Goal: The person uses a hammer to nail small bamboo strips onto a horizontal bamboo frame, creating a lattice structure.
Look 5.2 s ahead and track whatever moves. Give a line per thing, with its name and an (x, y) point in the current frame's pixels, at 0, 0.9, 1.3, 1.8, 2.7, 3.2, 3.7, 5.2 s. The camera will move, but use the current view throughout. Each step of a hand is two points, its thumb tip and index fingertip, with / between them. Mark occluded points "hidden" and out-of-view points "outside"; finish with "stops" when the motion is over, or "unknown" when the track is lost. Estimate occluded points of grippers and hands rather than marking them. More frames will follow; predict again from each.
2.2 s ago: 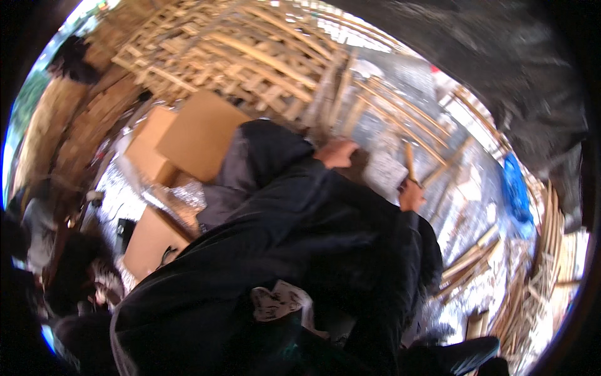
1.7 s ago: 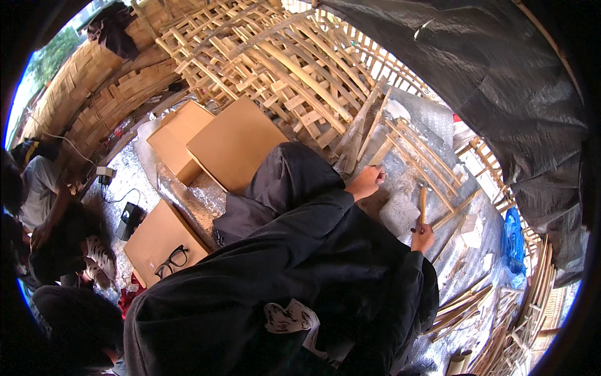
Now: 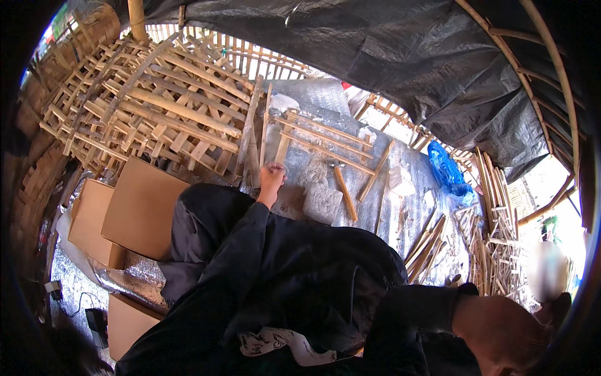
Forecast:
grey stone block: (322, 203) (322, 203) (327, 203) (327, 190) (324, 182) (323, 182) (319, 188) (332, 196)
left hand: (284, 168)/(282, 168) (289, 187)/(288, 179) (309, 191)/(302, 186) (305, 183)/(303, 171) (300, 174)/(298, 164) (302, 176)/(302, 164) (301, 179)/(296, 170) (303, 198)/(309, 180)

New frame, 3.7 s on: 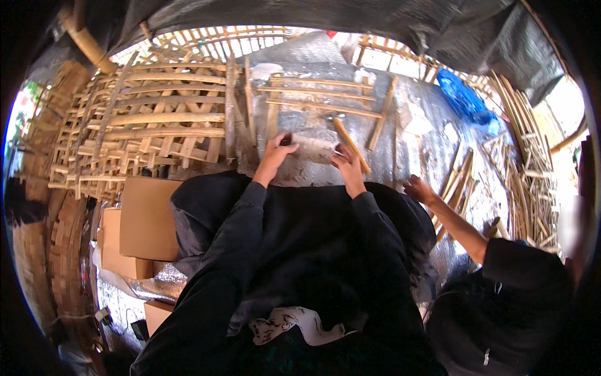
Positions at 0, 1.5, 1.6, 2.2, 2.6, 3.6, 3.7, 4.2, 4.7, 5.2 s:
grey stone block: (315, 149) (328, 153) (332, 157) (317, 164) stops
bamboo frame with three thin slats: (272, 118) (272, 118) (272, 118) (272, 118) (272, 118) (268, 125) (266, 124) (266, 113) (253, 119) (260, 129)
long pale bamboo strip: hidden hidden hidden hidden hidden hidden hidden (460, 187) (474, 154) (371, 120)
left hand: (298, 144)/(293, 136) (303, 163)/(304, 142) (306, 166)/(306, 145) (296, 183)/(290, 161) (299, 179)/(292, 159) (274, 148)/(259, 134) (275, 146)/(258, 133) (266, 116)/(264, 123) (250, 116)/(255, 122) (262, 130)/(269, 127)
right hand: (332, 154)/(335, 147) (411, 171)/(411, 169) (416, 174)/(416, 172) (406, 168)/(411, 162) (378, 159)/(383, 152) (369, 157)/(372, 158) (392, 154)/(393, 154) (445, 219)/(448, 217) (459, 191)/(457, 192) (375, 162)/(378, 163)

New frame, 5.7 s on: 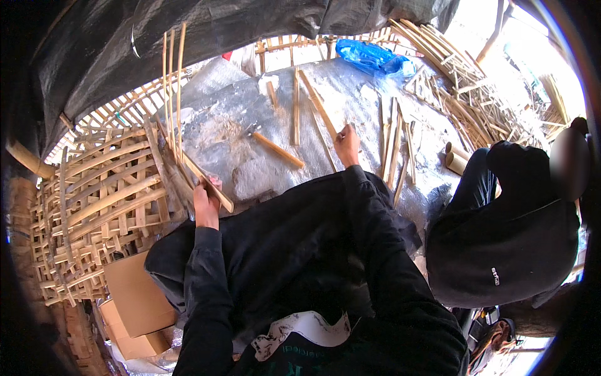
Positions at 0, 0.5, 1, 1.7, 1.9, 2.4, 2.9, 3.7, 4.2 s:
bamboo frame with three thin slats: (200, 175) (206, 178) (210, 181) (210, 181) (204, 175) (220, 163) (215, 170) (217, 173) (218, 175)
tan bamboo strip: hidden hidden hidden (398, 140) (385, 112) (334, 108) (299, 125) (369, 135) (377, 128)
left hand: (203, 176)/(205, 175) (208, 181)/(210, 178) (210, 183)/(212, 183) (209, 184)/(211, 183) (206, 177)/(208, 175) (226, 166)/(229, 160) (223, 171)/(224, 166) stops
right hand: (340, 135)/(342, 134) (339, 135)/(341, 131) (368, 141)/(372, 141) (398, 137)/(402, 135) (391, 119)/(393, 122) (346, 114)/(348, 110) (305, 142)/(312, 137) (347, 140)/(354, 134) (367, 147)/(374, 142)

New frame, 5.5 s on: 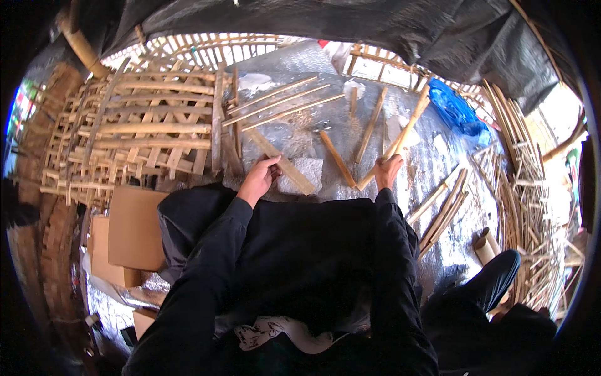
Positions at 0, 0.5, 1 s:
bamboo frame with three thin slats: (272, 153) (278, 150) (297, 164)
long pale bamboo strip: (400, 139) (459, 159) (416, 122)
left hand: (278, 157)/(279, 155) (287, 155)/(287, 154) (316, 170)/(314, 168)
right hand: (379, 160)/(392, 157) (433, 176)/(441, 180) (401, 166)/(406, 168)

